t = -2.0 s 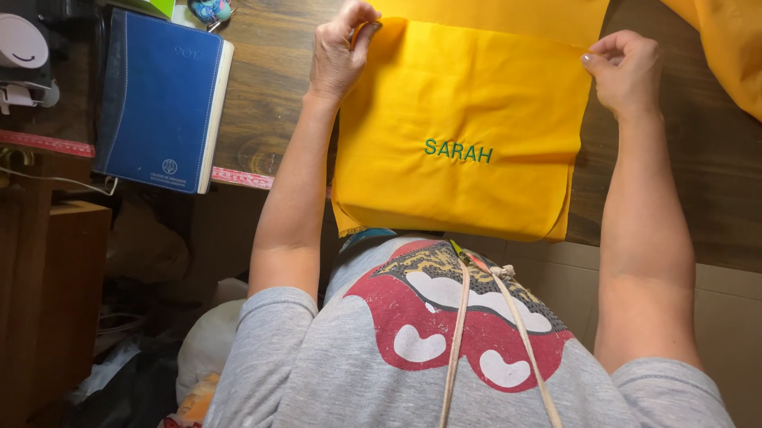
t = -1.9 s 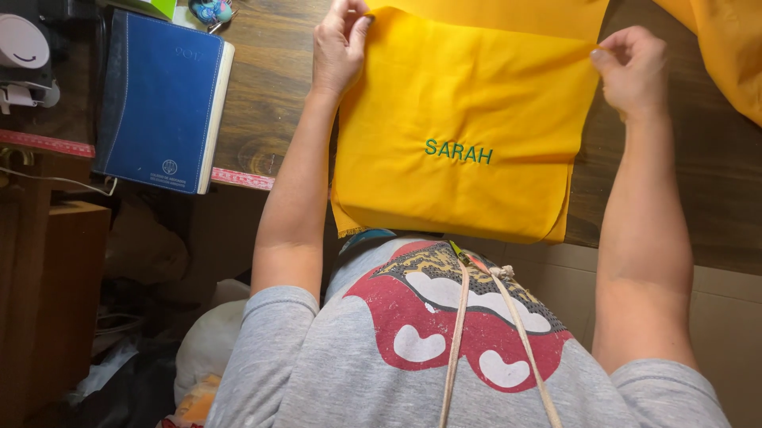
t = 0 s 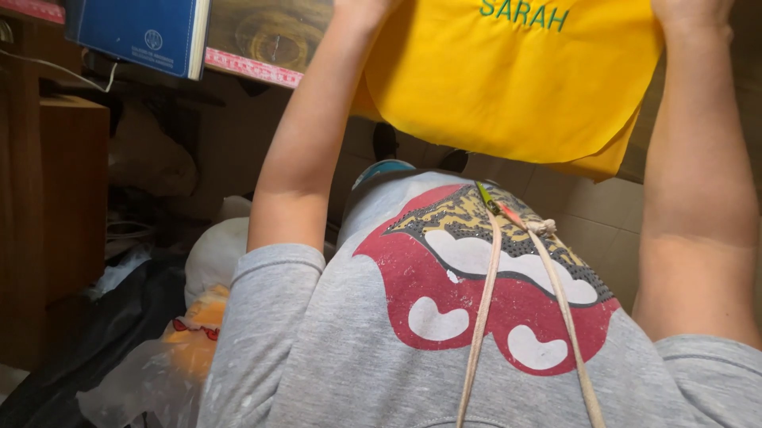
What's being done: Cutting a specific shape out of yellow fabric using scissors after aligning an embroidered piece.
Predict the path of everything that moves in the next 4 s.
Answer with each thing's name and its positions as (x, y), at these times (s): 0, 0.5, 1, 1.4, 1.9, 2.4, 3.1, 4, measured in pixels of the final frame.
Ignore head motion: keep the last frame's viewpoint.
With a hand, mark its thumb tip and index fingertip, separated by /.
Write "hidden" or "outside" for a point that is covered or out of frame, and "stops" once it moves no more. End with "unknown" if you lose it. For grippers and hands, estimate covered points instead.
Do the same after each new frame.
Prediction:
yellow fabric piece embroidered SARAH: hidden hidden outside (520, 5) outside (519, 3) outside (506, 30)
large plain yellow fabric: hidden hidden (563, 117) (536, 114) (516, 117) (536, 118) (521, 158) outside

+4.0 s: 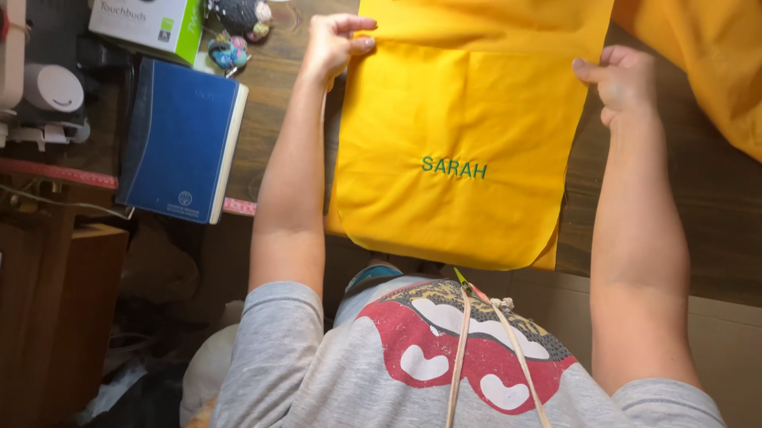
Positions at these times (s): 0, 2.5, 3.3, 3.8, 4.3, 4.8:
yellow fabric piece embroidered SARAH: (458, 152) (393, 127) (372, 137) (367, 150) (372, 146) (370, 140)
large plain yellow fabric: (500, 21) (597, 89) (539, 140) (559, 137) (545, 140) (573, 116)
left hand: (376, 44)/(374, 25) (289, 215)/(282, 215) (284, 127)/(274, 132) (280, 146)/(268, 153) (281, 132)/(274, 146) (276, 124)/(269, 138)
right hand: (572, 67)/(583, 64) outside (576, 151)/(612, 142) (669, 128)/(692, 137) outside outside

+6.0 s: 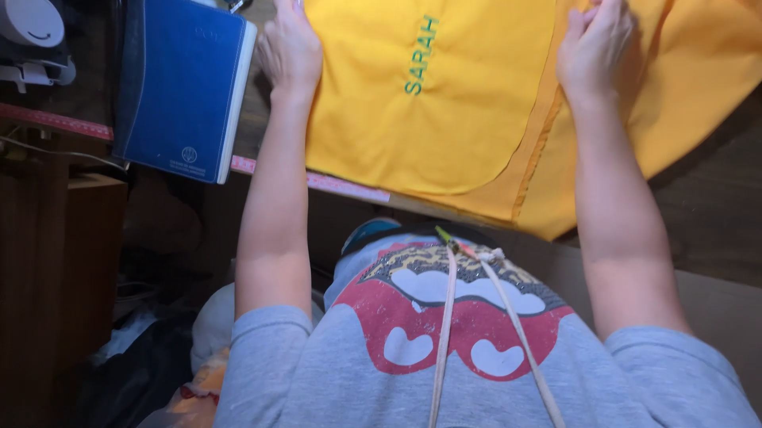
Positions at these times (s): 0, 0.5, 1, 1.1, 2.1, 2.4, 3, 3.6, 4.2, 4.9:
yellow fabric piece embroidered SARAH: (419, 65) (402, 112) (407, 111) (411, 106) (394, 88) (403, 68) (407, 58) (407, 38) (412, 38) (421, 39)
large plain yellow fabric: (667, 107) (538, 181) (561, 130) (560, 128) (571, 140) (584, 133) (596, 122) (627, 59) stops
left hand: (294, 5)/(292, 8) (287, 70)/(265, 93) (283, 112)/(277, 94) (283, 107)/(279, 93) (266, 134)/(270, 118) (271, 133)/(271, 125) (263, 126)/(267, 118) (332, 75)/(302, 23) (407, 12)/outside outside
right hand: (580, 14)/(591, 16) (543, 71)/(571, 109) (499, 174)/(533, 160) (497, 180)/(540, 159) (501, 193)/(511, 192) (501, 194)/(509, 197) (503, 206)/(510, 200) (515, 151)/(530, 153) (482, 30)/(484, 27) outside

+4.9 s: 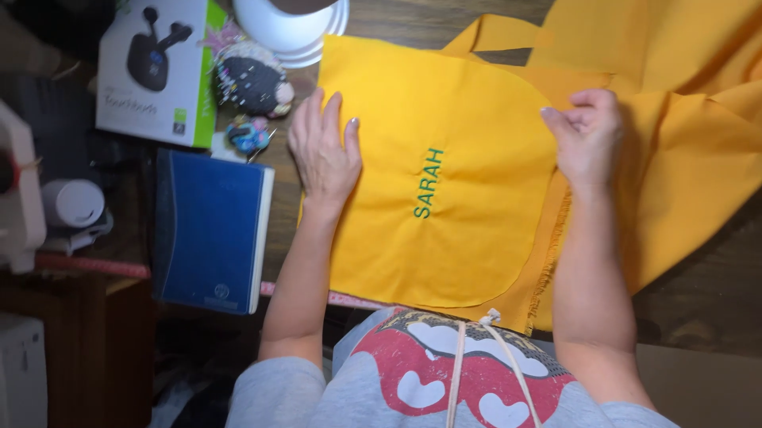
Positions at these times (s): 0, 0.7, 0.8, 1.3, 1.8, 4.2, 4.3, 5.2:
yellow fabric piece embroidered SARAH: (431, 176) (423, 174) (421, 175) (427, 174) (431, 182) (447, 195) (442, 216) (417, 179)
left hand: (356, 120)/(339, 95) (389, 171)/(353, 125) (386, 173)/(351, 128) (402, 104)/(362, 51) (401, 113)/(356, 61) unknown
right hand: (547, 111)/(573, 99) (540, 162)/(571, 148) (541, 163)/(570, 150) (549, 159)/(569, 151) (551, 160)/(566, 158) (553, 145)/(582, 159) (555, 146)/(601, 146) (414, 233)/(442, 168)

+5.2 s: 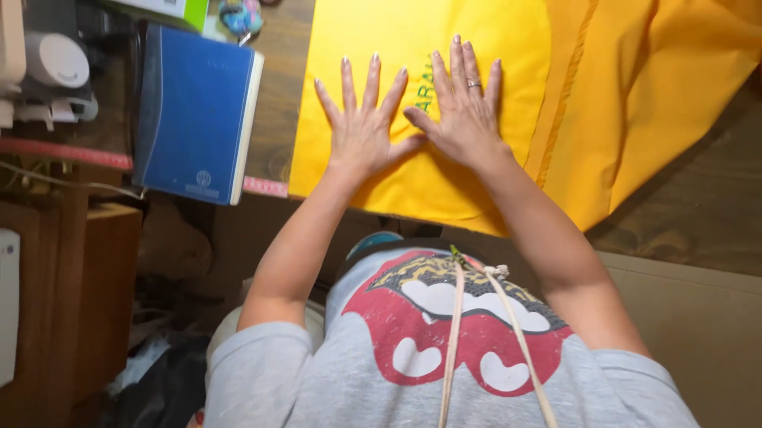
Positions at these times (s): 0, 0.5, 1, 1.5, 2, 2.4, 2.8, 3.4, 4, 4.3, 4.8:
metal scissors: hidden hidden outside outside (696, 266) (593, 300) (387, 259) (400, 230) (401, 229) (402, 235) (426, 224)
left hand: (429, 136)/(405, 70) (474, 148)/(485, 81) (496, 174)/(515, 111) (506, 179)/(522, 115) (499, 177)/(520, 122) (436, 195)/(476, 173) (421, 188)/(459, 165) (362, 213)/(378, 198) (410, 199)/(446, 185) stops
right hand: (404, 108)/(435, 51) (513, 60)/(545, 24) outside outside unknown

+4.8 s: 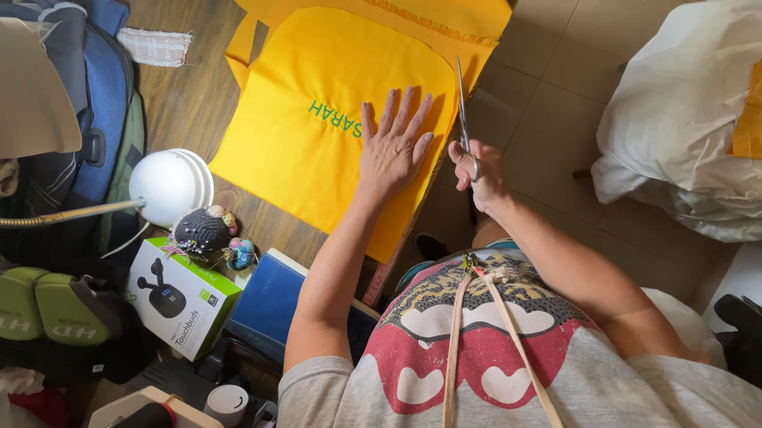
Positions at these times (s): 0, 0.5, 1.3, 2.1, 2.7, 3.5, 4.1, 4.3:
metal scissors: (466, 128) (479, 125) (480, 86) (468, 63) (457, 46) (436, 32) (417, 20) (410, 14)
left hand: (432, 135)/(431, 98) (435, 136)/(433, 98) (434, 134)/(429, 94) (391, 72)/(366, 45) (374, 52)/(340, 31) stops
right hand: (456, 143)/(456, 159) (471, 141)/(475, 155) (479, 113)/(488, 119) (479, 87)/(486, 91) (468, 69)/(479, 75) (450, 54)/(461, 60) (427, 41)/(441, 46) (420, 34)/(431, 42)

